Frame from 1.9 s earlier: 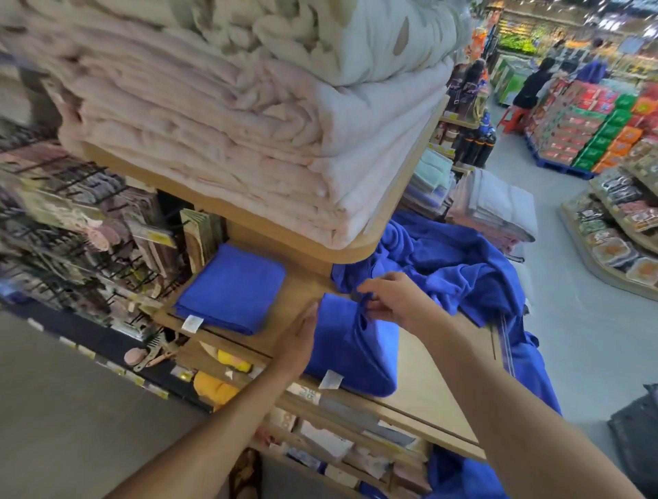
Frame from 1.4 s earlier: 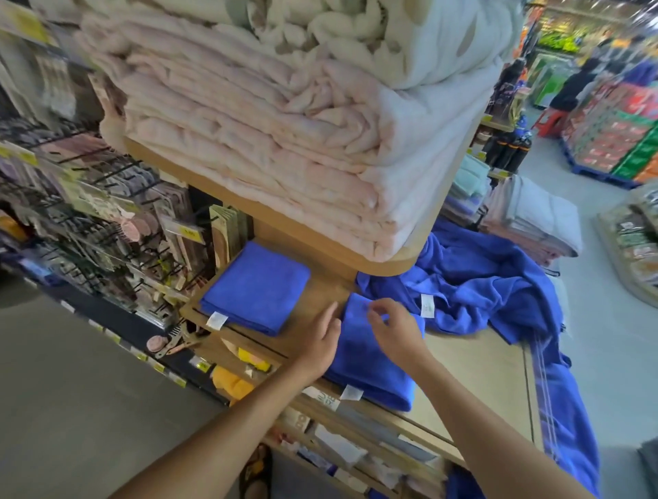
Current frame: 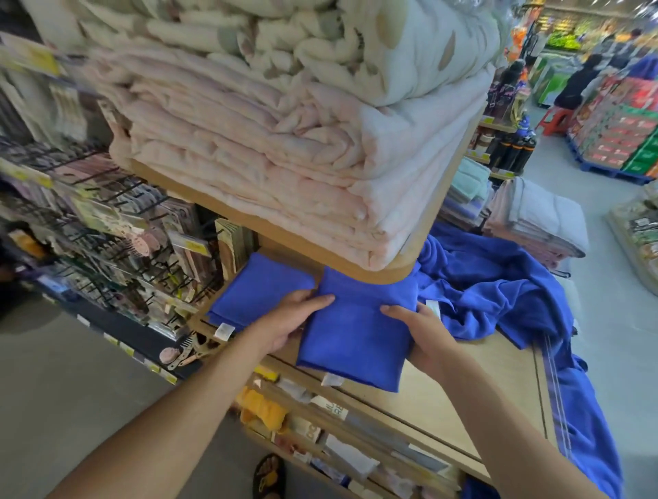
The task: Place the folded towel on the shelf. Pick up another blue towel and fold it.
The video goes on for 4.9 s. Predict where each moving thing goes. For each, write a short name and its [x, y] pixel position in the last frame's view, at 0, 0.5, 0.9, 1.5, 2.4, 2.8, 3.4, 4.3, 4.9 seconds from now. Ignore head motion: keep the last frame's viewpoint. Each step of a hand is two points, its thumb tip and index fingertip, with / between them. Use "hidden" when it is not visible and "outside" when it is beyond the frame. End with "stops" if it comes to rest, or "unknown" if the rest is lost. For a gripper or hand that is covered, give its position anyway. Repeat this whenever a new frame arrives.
blue towel: [357, 329] [259, 288] [267, 289] stops
blue towel: [465, 300] [465, 300] [465, 300] [471, 305] [468, 371] [443, 351] [449, 328] [473, 346] [465, 373]
left hand: [334, 298]/[336, 299] [243, 275]/[239, 265] [251, 282]/[241, 252] [424, 310]/[435, 295] [437, 333]/[447, 348] [377, 297]/[403, 295] [392, 375]/[400, 367] [419, 324]/[424, 343] [391, 383]/[392, 379]
right hand: [379, 310]/[380, 295] [290, 289]/[292, 286] [308, 287]/[307, 279] [477, 388]/[483, 373] [519, 362]/[504, 354] [555, 302]/[542, 301] [500, 259]/[512, 265] [452, 416]/[457, 423] [503, 387]/[509, 411]

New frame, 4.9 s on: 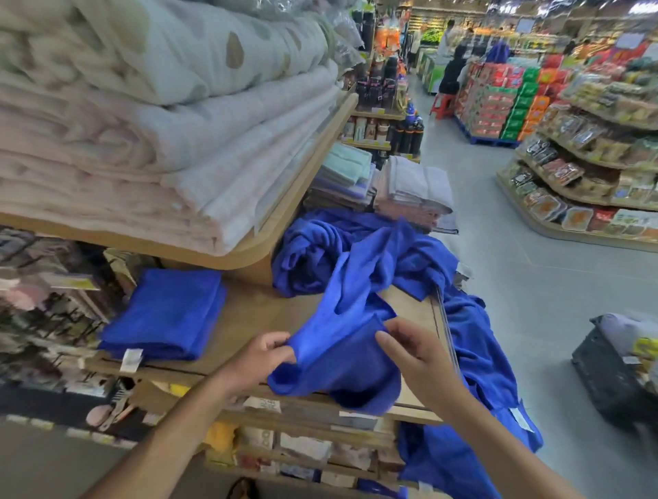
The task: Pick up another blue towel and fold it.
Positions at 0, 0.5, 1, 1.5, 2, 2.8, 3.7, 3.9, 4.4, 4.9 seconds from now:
blue towel: [347, 329] [327, 355] [332, 346] [335, 357] [340, 361] [369, 326] [390, 166] [380, 153] [355, 158] [367, 167]
left hand: [296, 359]/[297, 356] [293, 326]/[293, 330] [316, 278]/[325, 274] [348, 317]/[347, 309] [367, 289]/[366, 294] [391, 238]/[395, 232] outside outside outside outside
right hand: [379, 332]/[389, 351] [350, 354]/[343, 357] [371, 369]/[364, 371] [363, 367]/[356, 371] [377, 356]/[370, 355] [404, 256]/[406, 252] [491, 205]/[497, 216] [443, 226]/[435, 221] [390, 220]/[411, 206] [444, 235]/[460, 236]

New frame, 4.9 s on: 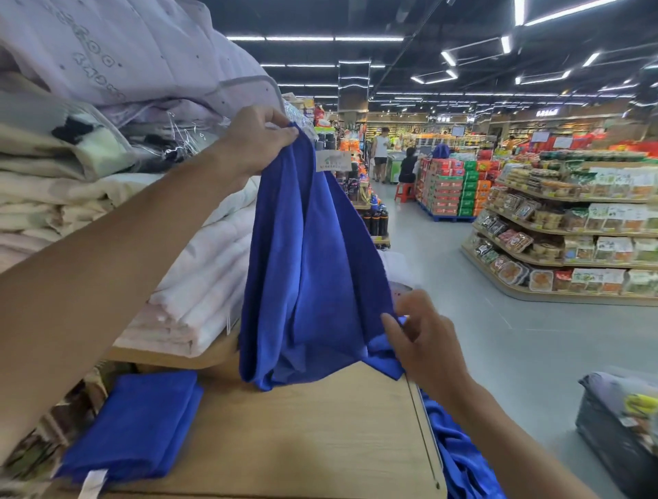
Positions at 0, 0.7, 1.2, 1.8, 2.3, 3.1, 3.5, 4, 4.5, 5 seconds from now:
blue towel: [314, 273] [288, 269] [340, 334] outside [310, 433] [303, 440] [306, 448] [307, 451] [313, 438] [318, 436]
left hand: [297, 126]/[295, 126] [288, 127]/[288, 129] [246, 208]/[244, 208] [183, 380]/[189, 372] unknown
right hand: [388, 318]/[398, 318] [314, 333]/[318, 335] [482, 282]/[482, 268] [455, 405]/[448, 406] [390, 339]/[393, 335] [401, 405]/[396, 397] outside [312, 439]/[334, 407] [334, 426]/[352, 394] [364, 436]/[399, 416]

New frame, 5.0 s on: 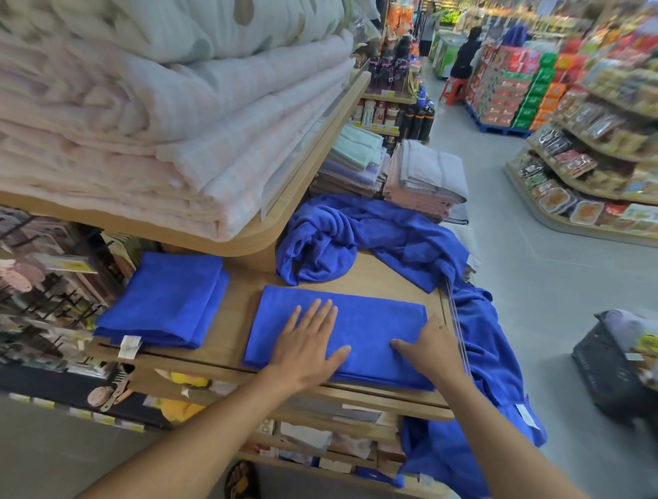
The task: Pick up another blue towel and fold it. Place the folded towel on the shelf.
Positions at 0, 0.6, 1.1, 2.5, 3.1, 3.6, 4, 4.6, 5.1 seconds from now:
blue towel: [344, 334] [344, 334] [290, 323] [288, 321] [241, 313] [118, 281] [137, 286] [166, 288] [166, 288]
blue towel: hidden hidden hidden hidden hidden hidden hidden [387, 221] [383, 208]
left hand: [345, 345]/[330, 305] [364, 382]/[332, 312] [361, 383]/[331, 309] [283, 320]/[270, 285] [238, 295]/[246, 293] [124, 258]/[120, 263] [142, 274]/[132, 252] [324, 256]/[333, 256] [340, 188]/[335, 187]
right hand: [392, 341]/[429, 328] [404, 313]/[405, 317] [332, 281]/[339, 282] [309, 312]/[328, 322] [292, 300]/[290, 293] [192, 271]/[191, 261] [208, 275]/[210, 270] [386, 319]/[392, 307] [386, 316]/[390, 303]

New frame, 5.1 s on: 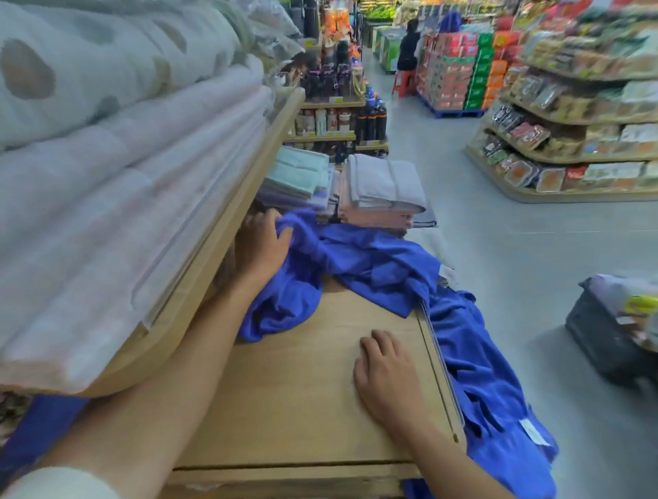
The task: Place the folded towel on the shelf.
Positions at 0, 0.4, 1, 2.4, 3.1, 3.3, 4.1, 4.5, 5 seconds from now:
blue towel: [334, 242] [325, 371] [347, 435] [306, 363] [379, 355] [373, 348] [313, 394] [315, 400] [306, 433]
left hand: [284, 227]/[278, 226] [333, 384]/[336, 362] [307, 365]/[314, 368] [299, 301]/[305, 309] [325, 377]/[329, 383] [353, 404]/[343, 432] [258, 384]/[251, 362] [276, 426]/[279, 419] outside
right hand: [362, 359]/[365, 341] [399, 344]/[385, 335] [336, 339]/[339, 326] [347, 232]/[337, 250] [405, 197]/[390, 216] [415, 178]/[388, 193] [345, 352]/[348, 325] [323, 410]/[330, 373] [326, 411]/[330, 377]

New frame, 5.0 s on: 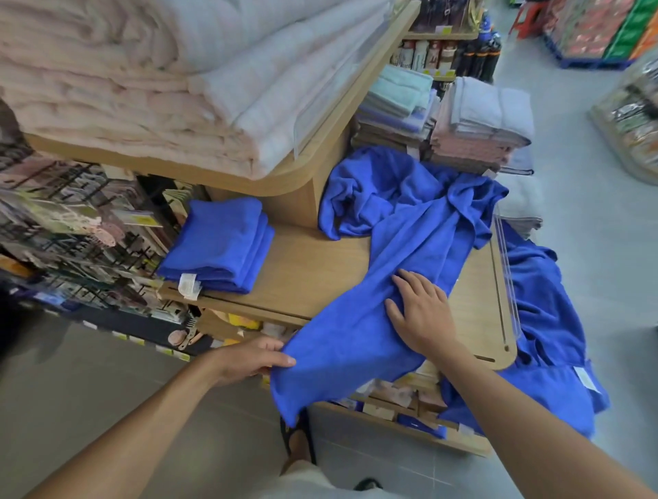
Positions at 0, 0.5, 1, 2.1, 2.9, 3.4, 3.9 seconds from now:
blue towel: [375, 303] [406, 286] [414, 282] [387, 294] [386, 296] [391, 294] [409, 276]
left hand: [297, 363]/[300, 368] [342, 305]/[354, 302] [341, 273]/[343, 284] [363, 279]/[347, 280] [371, 235]/[367, 237] [366, 203]/[370, 213] [422, 168]/[435, 177]
right hand: [390, 300]/[397, 278] [361, 330]/[362, 299] [447, 288]/[430, 291] [429, 305]/[430, 320] [426, 303]/[426, 320] [409, 246]/[400, 240] [427, 153]/[442, 156]

